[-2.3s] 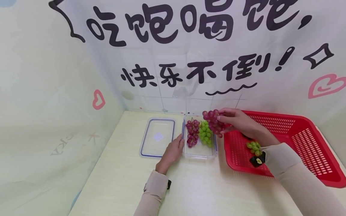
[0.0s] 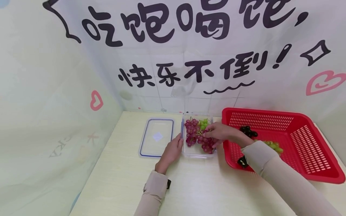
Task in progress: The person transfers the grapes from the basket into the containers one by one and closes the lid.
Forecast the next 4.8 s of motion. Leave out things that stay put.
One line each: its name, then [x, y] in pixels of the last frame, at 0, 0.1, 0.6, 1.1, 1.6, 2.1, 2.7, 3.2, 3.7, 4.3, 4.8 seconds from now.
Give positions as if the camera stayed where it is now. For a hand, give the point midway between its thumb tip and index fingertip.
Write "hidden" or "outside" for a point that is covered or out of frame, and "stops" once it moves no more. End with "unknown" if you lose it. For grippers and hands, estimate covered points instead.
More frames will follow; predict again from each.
red grape bunch: [205, 143] [205, 143] [196, 143] stops
right hand: [199, 137] [199, 137] [200, 137] [203, 131] [218, 118] [229, 117] [235, 120] [236, 125] [234, 131] [238, 131] [238, 127]

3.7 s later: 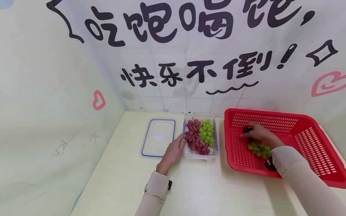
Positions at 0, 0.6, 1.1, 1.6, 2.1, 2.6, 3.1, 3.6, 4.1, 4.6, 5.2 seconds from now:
black grape bunch: [250, 131] [250, 132] [251, 131] [251, 129] [249, 124] [243, 121] [236, 120] [230, 119] [223, 122] [216, 129] [209, 137]
right hand: [236, 132] [240, 132] [241, 128] [242, 124] [239, 119] [233, 116] [227, 114] [222, 113] [215, 117] [208, 125] [201, 134]

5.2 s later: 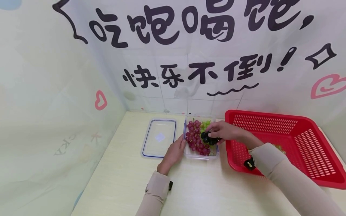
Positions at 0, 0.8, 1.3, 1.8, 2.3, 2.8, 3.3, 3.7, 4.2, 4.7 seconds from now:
black grape bunch: [210, 138] [207, 146] stops
right hand: [201, 135] [198, 141] [201, 137] [207, 128] [220, 124] [231, 127] [241, 130] [248, 130] [253, 133] [258, 139]

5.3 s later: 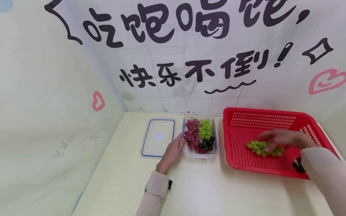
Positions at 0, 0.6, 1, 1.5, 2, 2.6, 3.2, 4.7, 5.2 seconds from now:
long green grape bunch: [265, 148] [265, 148] [266, 148] [264, 147] [261, 140] [257, 132] [254, 129] [238, 121] [229, 120]
right hand: [256, 145] [255, 147] [256, 148] [255, 144] [253, 136] [249, 128] [246, 123] [231, 115] [223, 114]

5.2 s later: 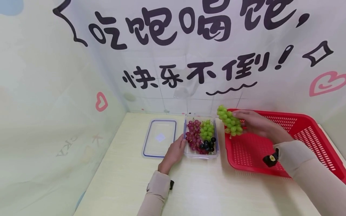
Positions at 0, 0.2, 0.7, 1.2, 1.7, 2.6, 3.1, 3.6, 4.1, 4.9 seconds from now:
long green grape bunch: [230, 121] [226, 121] [221, 120] [218, 121] [214, 123] [210, 125] [207, 126] [206, 126] [204, 127] [199, 128]
right hand: [224, 115] [221, 115] [216, 115] [213, 116] [210, 117] [206, 119] [203, 121] [202, 121] [200, 122] [199, 126]

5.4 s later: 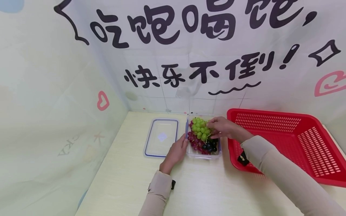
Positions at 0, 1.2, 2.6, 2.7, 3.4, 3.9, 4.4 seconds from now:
right hand: [202, 126] [197, 124] [173, 132] [173, 131] [169, 132] [169, 130] [169, 127]

